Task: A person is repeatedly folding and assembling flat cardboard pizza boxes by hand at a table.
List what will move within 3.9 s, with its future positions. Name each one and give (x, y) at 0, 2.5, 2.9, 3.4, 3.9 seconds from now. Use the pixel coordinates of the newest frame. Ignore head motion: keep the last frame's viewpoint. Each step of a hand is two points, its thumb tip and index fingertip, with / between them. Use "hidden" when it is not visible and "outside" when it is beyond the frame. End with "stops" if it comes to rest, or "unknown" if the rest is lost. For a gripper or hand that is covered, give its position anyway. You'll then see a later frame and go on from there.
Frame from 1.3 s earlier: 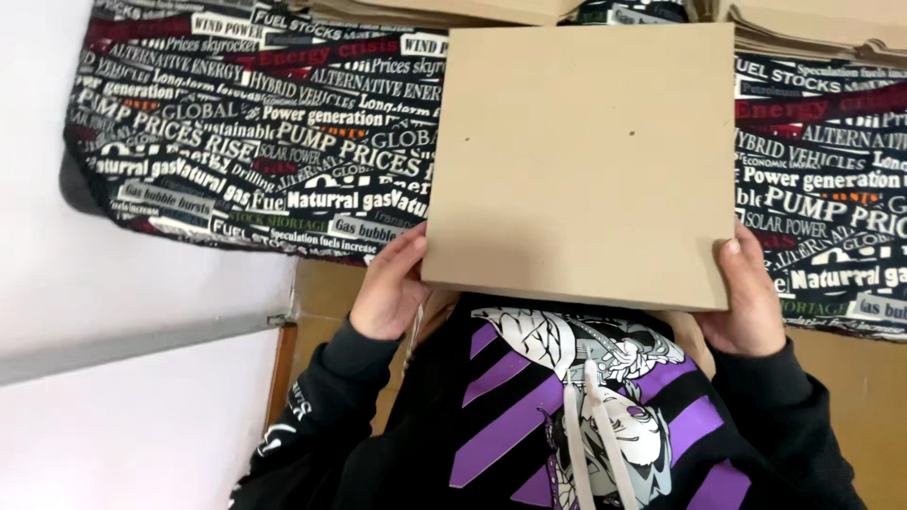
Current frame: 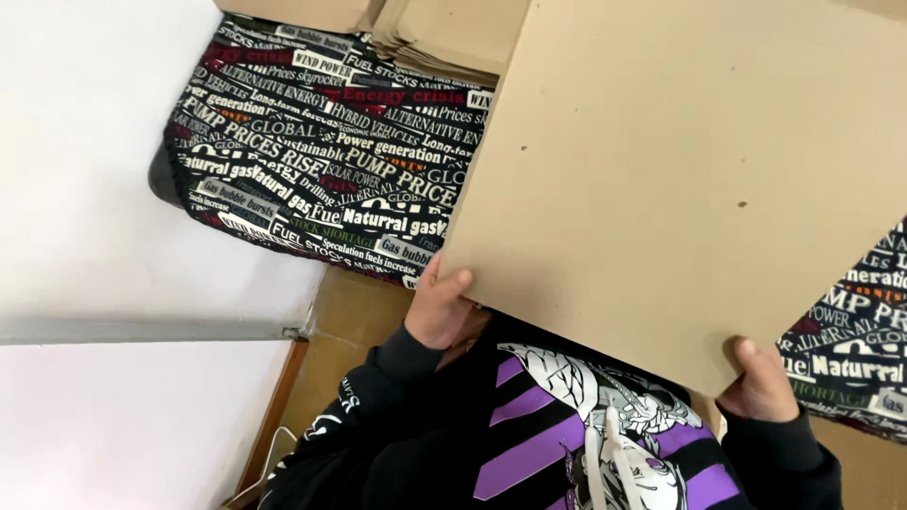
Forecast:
folded brown cardboard pizza box: (680, 163) outside outside outside outside
left hand: (467, 275)/(474, 238) outside outside outside (455, 41)/outside

